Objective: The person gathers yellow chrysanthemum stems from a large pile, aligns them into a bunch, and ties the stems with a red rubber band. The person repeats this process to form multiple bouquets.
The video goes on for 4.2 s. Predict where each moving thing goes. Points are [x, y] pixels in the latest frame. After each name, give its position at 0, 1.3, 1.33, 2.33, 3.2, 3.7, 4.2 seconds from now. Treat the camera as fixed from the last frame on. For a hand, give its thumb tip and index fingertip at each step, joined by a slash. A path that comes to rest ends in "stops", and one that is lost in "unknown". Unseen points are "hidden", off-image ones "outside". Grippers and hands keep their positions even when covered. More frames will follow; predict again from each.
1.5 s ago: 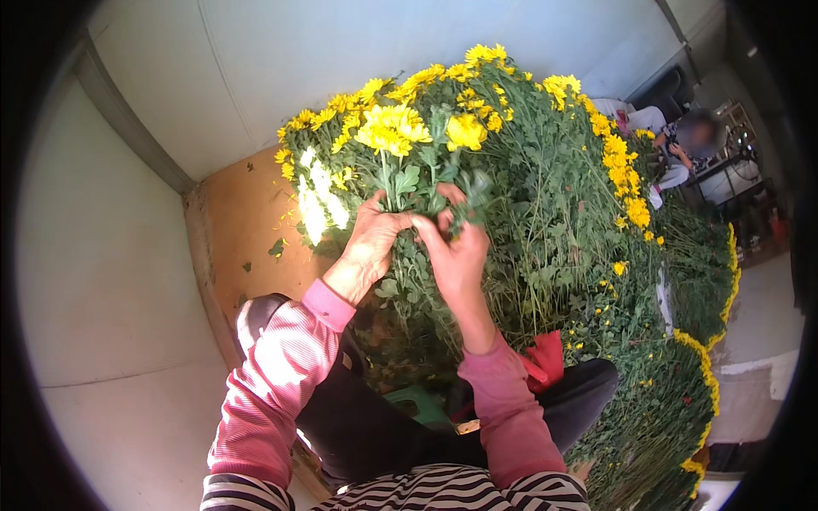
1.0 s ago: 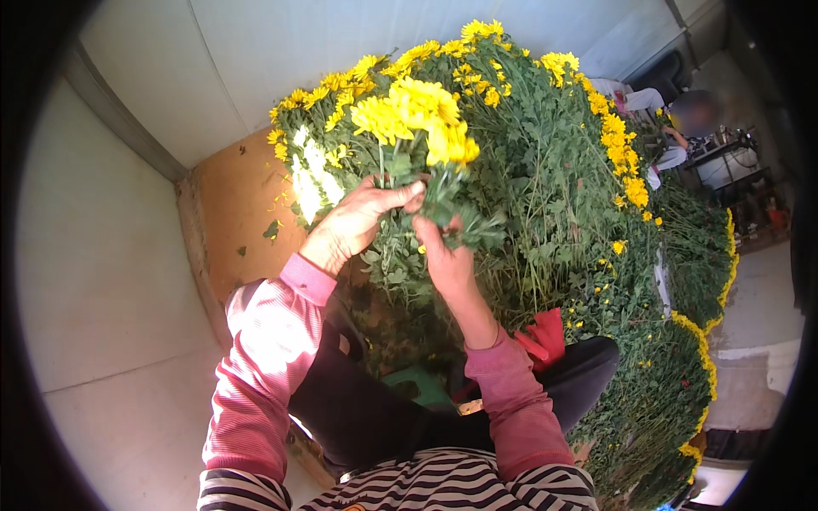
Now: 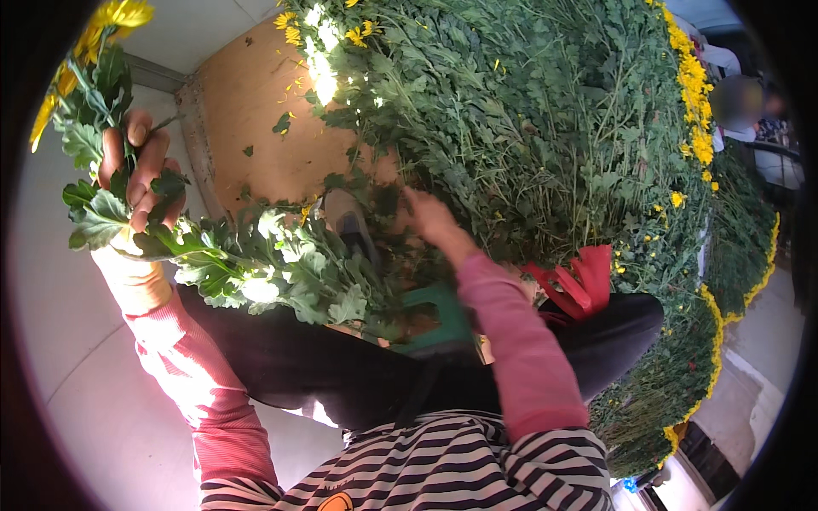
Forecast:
small bunch of yellow chrysanthemums: [160, 211] [128, 226] [120, 240] [414, 49] [205, 180] [186, 206] [183, 186]
left hand: [110, 131]/[132, 140] [90, 205]/[109, 213] [93, 207]/[113, 209] [442, 69]/[436, 44] [147, 103]/[175, 77] [156, 158]/[175, 141] [139, 112]/[165, 91]
right hand: [402, 215]/[409, 195] [322, 214]/[320, 210] [318, 210]/[316, 208] [486, 67]/[492, 39] [412, 288]/[423, 280] [453, 212]/[459, 174] [581, 283]/[583, 282]

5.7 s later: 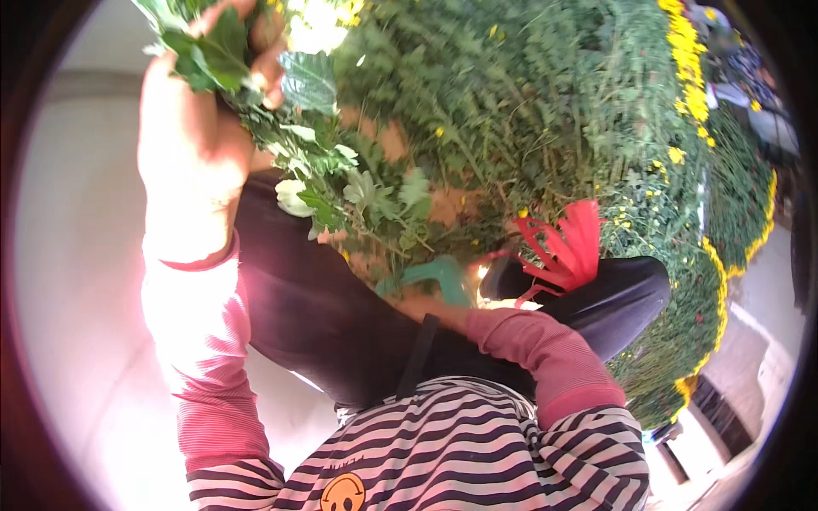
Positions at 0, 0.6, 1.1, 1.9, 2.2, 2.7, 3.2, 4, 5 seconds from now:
small bunch of yellow chrysanthemums: [275, 109] [252, 117] [280, 71] [223, 74] [255, 33] [247, 105] [295, 99] [299, 86] [299, 86]
green plastic stool: [428, 281] [422, 306] [373, 267] [386, 261] stops
short yellow chrysanthemum sprigs: hidden hidden hidden hidden hidden hidden hidden [375, 2] outside
left hand: outside [198, 9]/[221, 3] outside [197, 2]/[208, 6] outside [190, 66]/[198, 55] [271, 108]/[288, 110] [369, 41]/[369, 48] outside
right hand: [394, 315]/[393, 309] [398, 348]/[406, 350] [352, 299]/[357, 305] [371, 290]/[382, 294] [370, 290]/[378, 293] [399, 197]/[428, 143] [371, 134]/[363, 108] [395, 19]/[398, 21] [518, 32]/[497, 29]

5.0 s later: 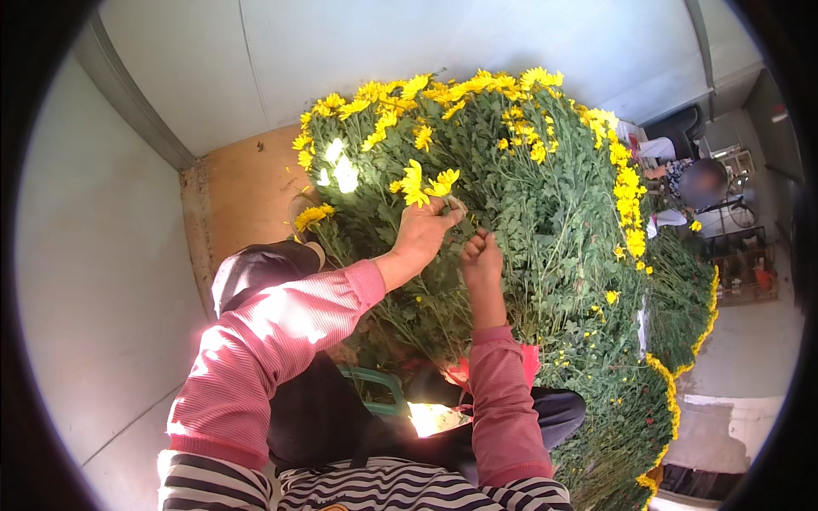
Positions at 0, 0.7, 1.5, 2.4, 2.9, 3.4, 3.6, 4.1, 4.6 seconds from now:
short yellow chrysanthemum sprigs: [437, 211] [548, 281] [585, 262] [358, 289] [363, 259] stops
large bunch of yellow chrysanthemums: hidden hidden hidden [419, 238] [418, 234] [423, 251] [429, 227] [455, 249] [480, 258]
left hand: [457, 212]/[462, 212] [529, 286]/[530, 274] [546, 276]/[547, 276] [401, 377]/[393, 364] [424, 341]/[416, 326] [436, 342]/[427, 330] [435, 304]/[425, 288] [467, 248]/[462, 246] [472, 256]/[471, 245]
right hand: [496, 231]/[481, 226] [556, 282]/[558, 269] [571, 265]/[568, 250] [358, 315]/[370, 297] [420, 229]/[428, 224] [429, 250]/[450, 222] [443, 243]/[452, 222] [454, 283]/[456, 265] [487, 250]/[499, 242]

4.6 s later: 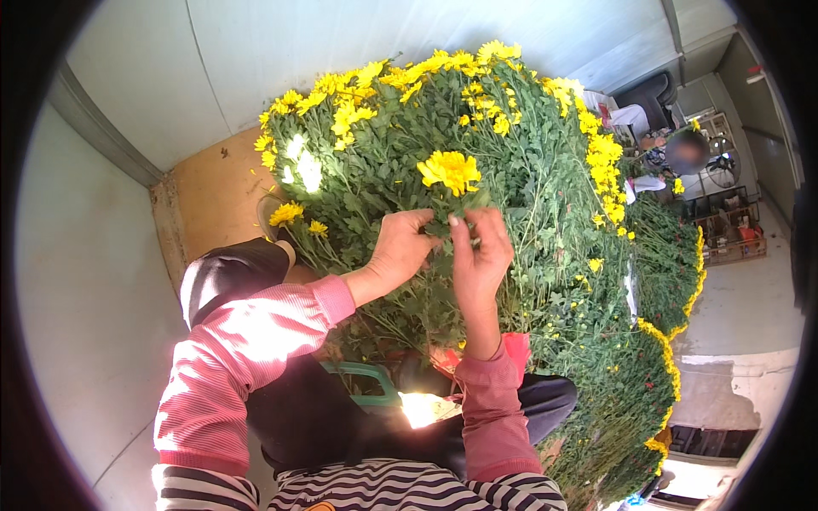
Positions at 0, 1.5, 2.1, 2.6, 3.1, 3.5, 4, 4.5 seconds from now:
large bunch of yellow chrysanthemums: [445, 236] [379, 214] [431, 212] [444, 223] [434, 226] [438, 225] [435, 242] [413, 208]
left hand: [438, 235]/[437, 225] [391, 176]/[396, 181] [443, 191]/[443, 172] [452, 207]/[450, 192] [443, 205]/[431, 189] [438, 213]/[438, 198] [442, 245]/[437, 206] [433, 199]/[424, 202]
right hand: [451, 227]/[463, 217] [462, 249]/[462, 242] [485, 184]/[488, 168] [479, 202]/[478, 191] [463, 220]/[473, 206] [484, 197]/[489, 181] [478, 230]/[497, 208] [462, 332]/[474, 312]

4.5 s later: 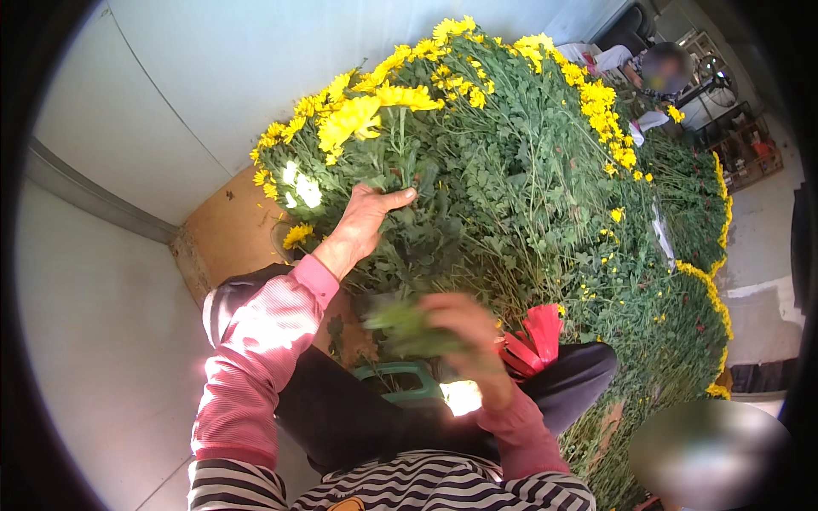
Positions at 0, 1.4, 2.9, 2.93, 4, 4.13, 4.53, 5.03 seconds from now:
large bunch of yellow chrysanthemums: [396, 198] [388, 202] [229, 224] [229, 223] [356, 168] [378, 164] [299, 203] [287, 205]
left hand: [414, 185]/[409, 190] [380, 146]/[405, 168] [219, 193]/[230, 184] [216, 188]/[228, 182] [374, 164]/[369, 181] [393, 179]/[385, 178] [312, 183]/[299, 203] [297, 207]/[285, 204]
right hand: [467, 306]/[475, 284] [499, 249]/[510, 223] [369, 222]/[378, 209] [384, 209]/[396, 194] [432, 226]/[426, 206] [428, 239]/[430, 230] [403, 222]/[405, 208] [493, 121]/[510, 105]

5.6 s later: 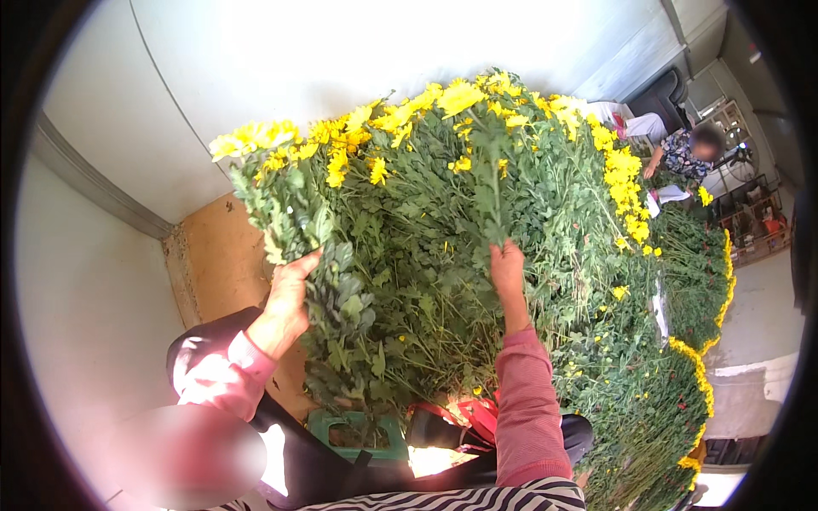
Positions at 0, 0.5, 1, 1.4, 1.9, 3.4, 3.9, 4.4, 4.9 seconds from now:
large bunch of yellow chrysanthemums: [311, 255] [329, 263] [309, 257] [309, 253] [298, 275] [308, 259] [309, 255] [203, 319] [218, 313]
long yellow chrysanthemum stem: hidden hidden [489, 212] [472, 243] [474, 266] [417, 238] [333, 249] hidden hidden
thin chrysanthemum stem with small bloom: hidden hidden hidden hidden hidden hidden hidden [467, 226] [402, 321]
left hand: [315, 256]/[327, 249] [337, 265]/[349, 261] [324, 270]/[330, 257] [324, 260]/[332, 255] [300, 269]/[317, 261] [327, 274]/[358, 264] [314, 267]/[329, 262] [184, 301]/[205, 292] [198, 278]/[216, 280]
right hand: [490, 245]/[494, 231] [534, 307]/[537, 307] [488, 238]/[504, 226] [474, 273]/[470, 266] [471, 331]/[470, 322] [436, 277]/[426, 275] [369, 296]/[367, 299] [475, 238]/[483, 223] [398, 327]/[404, 316]

